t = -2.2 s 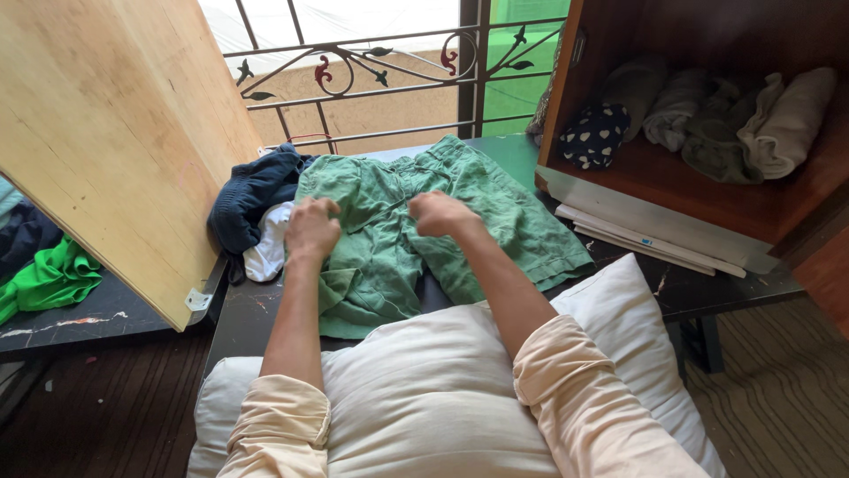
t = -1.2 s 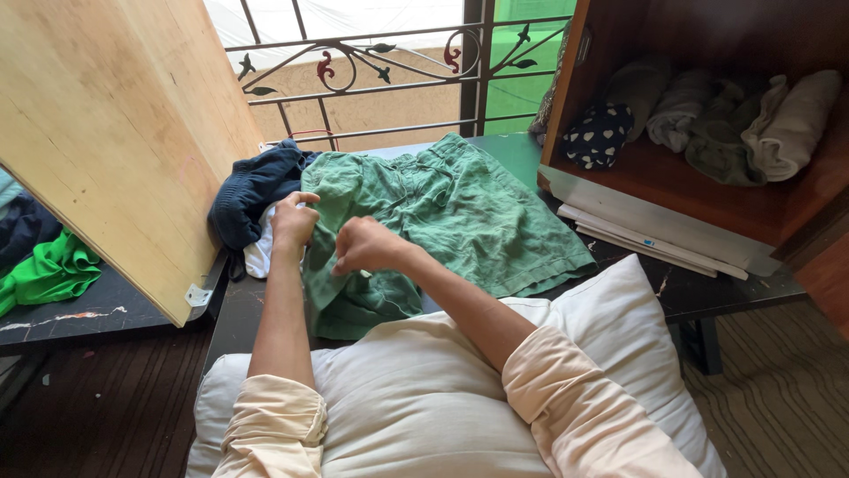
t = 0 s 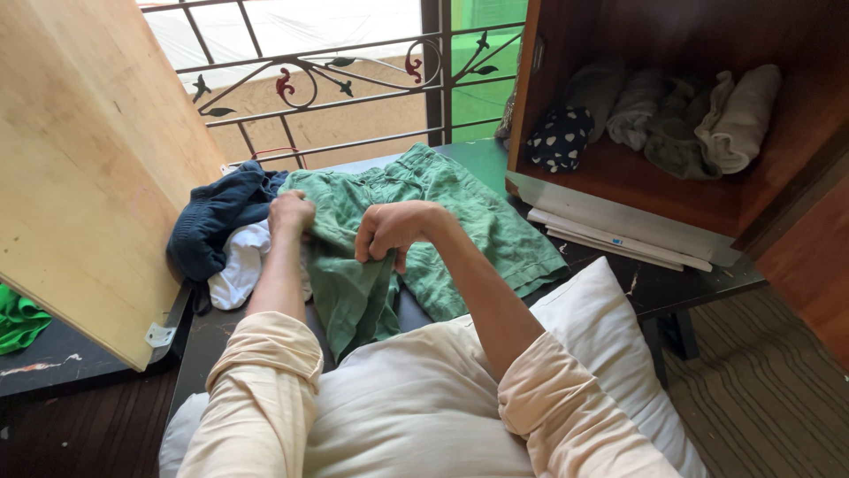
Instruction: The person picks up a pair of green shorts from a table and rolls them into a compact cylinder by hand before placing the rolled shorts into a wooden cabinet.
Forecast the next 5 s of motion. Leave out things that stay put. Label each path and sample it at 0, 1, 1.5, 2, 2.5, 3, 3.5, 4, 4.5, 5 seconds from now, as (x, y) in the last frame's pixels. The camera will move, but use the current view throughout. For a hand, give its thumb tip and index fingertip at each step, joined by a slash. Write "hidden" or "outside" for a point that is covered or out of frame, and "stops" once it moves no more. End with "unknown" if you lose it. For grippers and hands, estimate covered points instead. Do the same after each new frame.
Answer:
green shorts: (405, 246) (443, 229) (447, 235) (444, 230) (445, 230) (441, 228) (403, 238) (365, 244) (366, 253) (374, 250)
left hand: (305, 206)/(305, 193) (404, 133)/(397, 108) (438, 166)/(442, 146) (384, 209)/(383, 191) (396, 213)/(390, 190) (378, 211)/(382, 195) (342, 213)/(346, 201) (314, 196)/(306, 192) (323, 226)/(327, 214) (358, 240)/(359, 227)
right hand: (378, 258)/(363, 264) (504, 191)/(499, 185) (519, 222)/(520, 212) (518, 218)/(514, 209) (518, 215)/(525, 205) (482, 210)/(479, 204) (429, 262)/(424, 248) (383, 285)/(371, 260) (384, 251)/(385, 236) (395, 252)/(393, 240)

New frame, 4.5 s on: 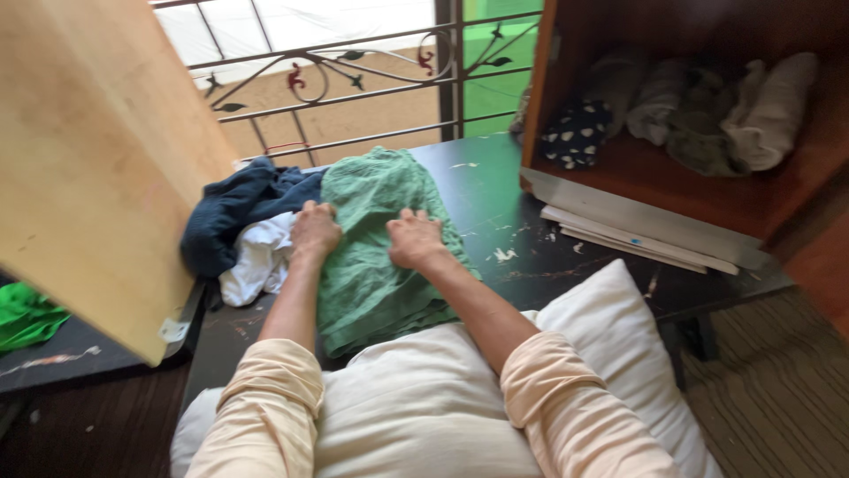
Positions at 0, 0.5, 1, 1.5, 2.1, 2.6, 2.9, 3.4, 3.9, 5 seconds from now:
green shorts: (374, 250) (382, 246) (387, 240) (391, 240) (383, 247) (397, 236) (398, 237) (403, 240) (410, 224) (397, 219)
left hand: (331, 222)/(335, 210) (366, 237)/(366, 223) (384, 249)/(372, 222) (383, 248)/(374, 221) (322, 238)/(323, 222) (341, 231)/(343, 220) (335, 231)/(334, 212) (377, 194)/(380, 179) (392, 212)/(381, 205) (376, 239)/(393, 220)
right hand: (392, 248)/(392, 232) (403, 249)/(401, 236) (394, 255)/(399, 240) (423, 240)/(426, 221) (379, 248)/(382, 240) (348, 312)/(352, 286) (354, 284)/(346, 257) (401, 267)/(383, 262) (359, 280)/(394, 267) (408, 267)/(394, 241)

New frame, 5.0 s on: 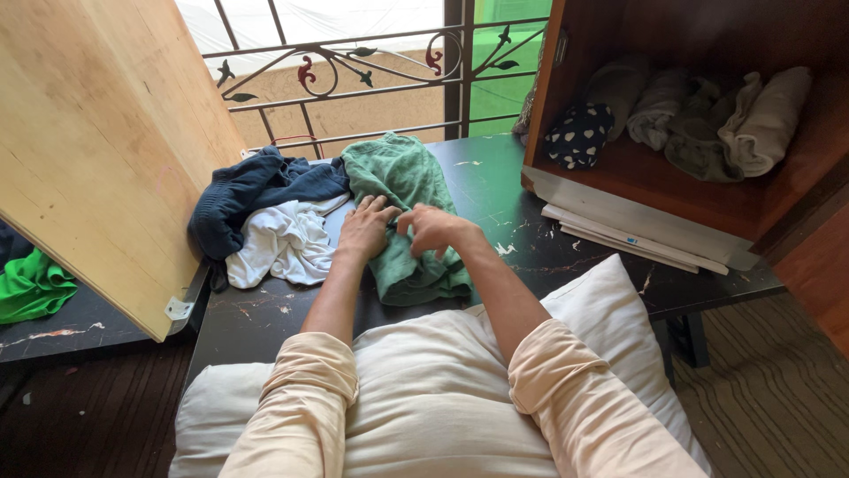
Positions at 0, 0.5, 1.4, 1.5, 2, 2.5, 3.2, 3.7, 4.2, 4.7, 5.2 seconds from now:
green shorts: (405, 212) (403, 211) (397, 205) (397, 202) (394, 200) (389, 203) (389, 203) (388, 206) stops
left hand: (381, 231)/(399, 213) (390, 240)/(401, 226) (382, 252)/(393, 236) (378, 250)/(389, 232) (365, 241)/(379, 232) (371, 258)/(382, 256) (372, 271)/(391, 256) (382, 262)/(382, 258) (380, 264)/(379, 257) (378, 275)/(388, 267) (369, 266)/(384, 259)
right hand: (414, 258)/(401, 234) (419, 279)/(411, 257) (412, 281)/(407, 245) (415, 283)/(405, 244) (405, 288)/(396, 242) (423, 259)/(410, 257) (425, 264)/(409, 262) (430, 261)/(409, 260) (428, 261)/(410, 253) (429, 259)/(414, 249) (427, 278)/(425, 268)

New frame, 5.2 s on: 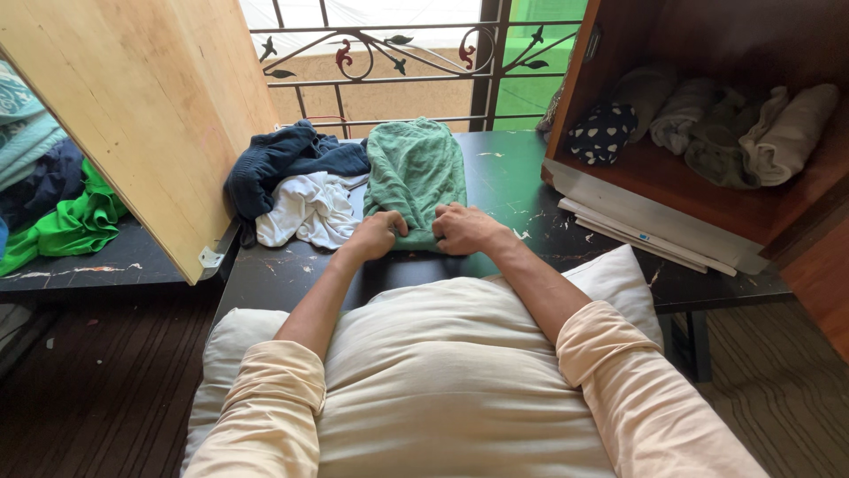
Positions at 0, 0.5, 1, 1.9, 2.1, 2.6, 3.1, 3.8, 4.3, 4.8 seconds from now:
left hand: (389, 234)/(403, 230) (389, 238)/(402, 237) (405, 249)/(403, 236) (404, 236)/(403, 233) (402, 236)/(402, 235) (403, 233)/(404, 225) (406, 247)/(410, 228) (398, 238)/(405, 227) (401, 246)/(410, 227) (404, 235)/(408, 226)
right hand: (443, 249)/(441, 240) (433, 235)/(429, 226) (432, 242)/(425, 223) (449, 232)/(425, 226) (446, 233)/(423, 224) (439, 236)/(417, 232) (438, 235)/(418, 229) (445, 237)/(422, 229) stops

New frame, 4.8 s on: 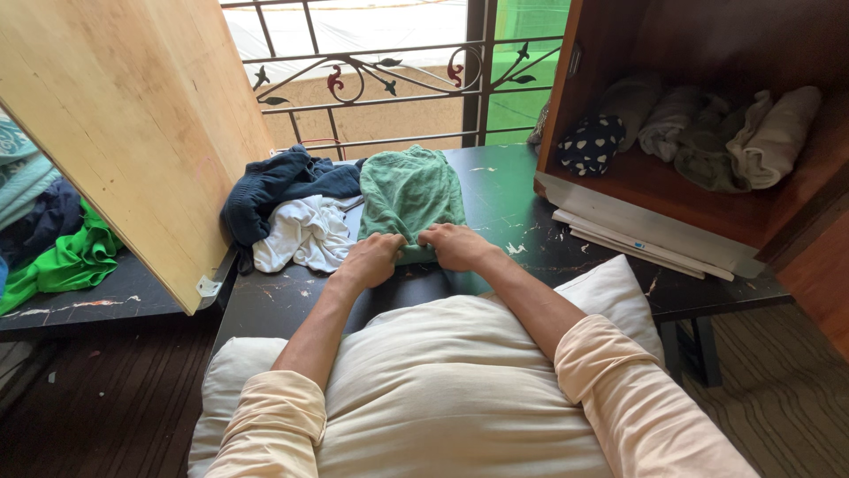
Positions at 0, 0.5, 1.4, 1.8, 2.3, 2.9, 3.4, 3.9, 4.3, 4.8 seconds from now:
left hand: (401, 255)/(404, 245) (402, 248)/(400, 244) (409, 268)/(413, 247) (407, 273)/(414, 246) (401, 259)/(405, 248) (412, 259)/(403, 248) (413, 250)/(403, 252) (418, 257)/(412, 246) (408, 268)/(411, 245) (408, 260)/(410, 241)
right hand: (444, 251)/(423, 246) (430, 263)/(420, 248) (443, 248)/(429, 241) (440, 263)/(431, 248) (438, 258)/(424, 245) (446, 250)/(421, 243) (420, 276)/(420, 244) (423, 274)/(427, 253) (426, 273)/(429, 249) (432, 263)/(423, 242)

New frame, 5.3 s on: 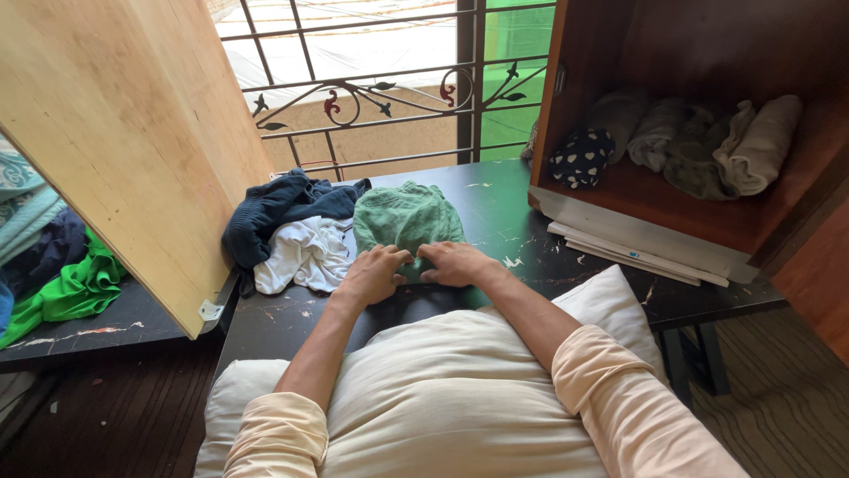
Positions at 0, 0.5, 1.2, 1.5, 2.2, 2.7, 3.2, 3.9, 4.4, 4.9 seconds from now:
green shorts: (407, 230) (406, 230) (407, 231) (406, 232) (407, 236) (407, 236) (407, 240) (397, 243) stops
left hand: (404, 283)/(411, 261) (406, 285)/(407, 258) (401, 279)/(401, 258) (401, 274)/(399, 261) (398, 263)/(403, 252) (396, 271)/(414, 252) (401, 294)/(410, 263) (400, 283)/(400, 276) (403, 290)/(401, 263) (415, 278)/(406, 263)
right hand: (425, 278)/(422, 255) (436, 268)/(424, 260) (433, 273)/(420, 259) (434, 267)/(421, 256) (428, 267)/(419, 253) (425, 260)/(422, 254) (425, 264)/(423, 261) (436, 295)/(413, 266) (430, 274)/(411, 260) (434, 273)/(419, 261)

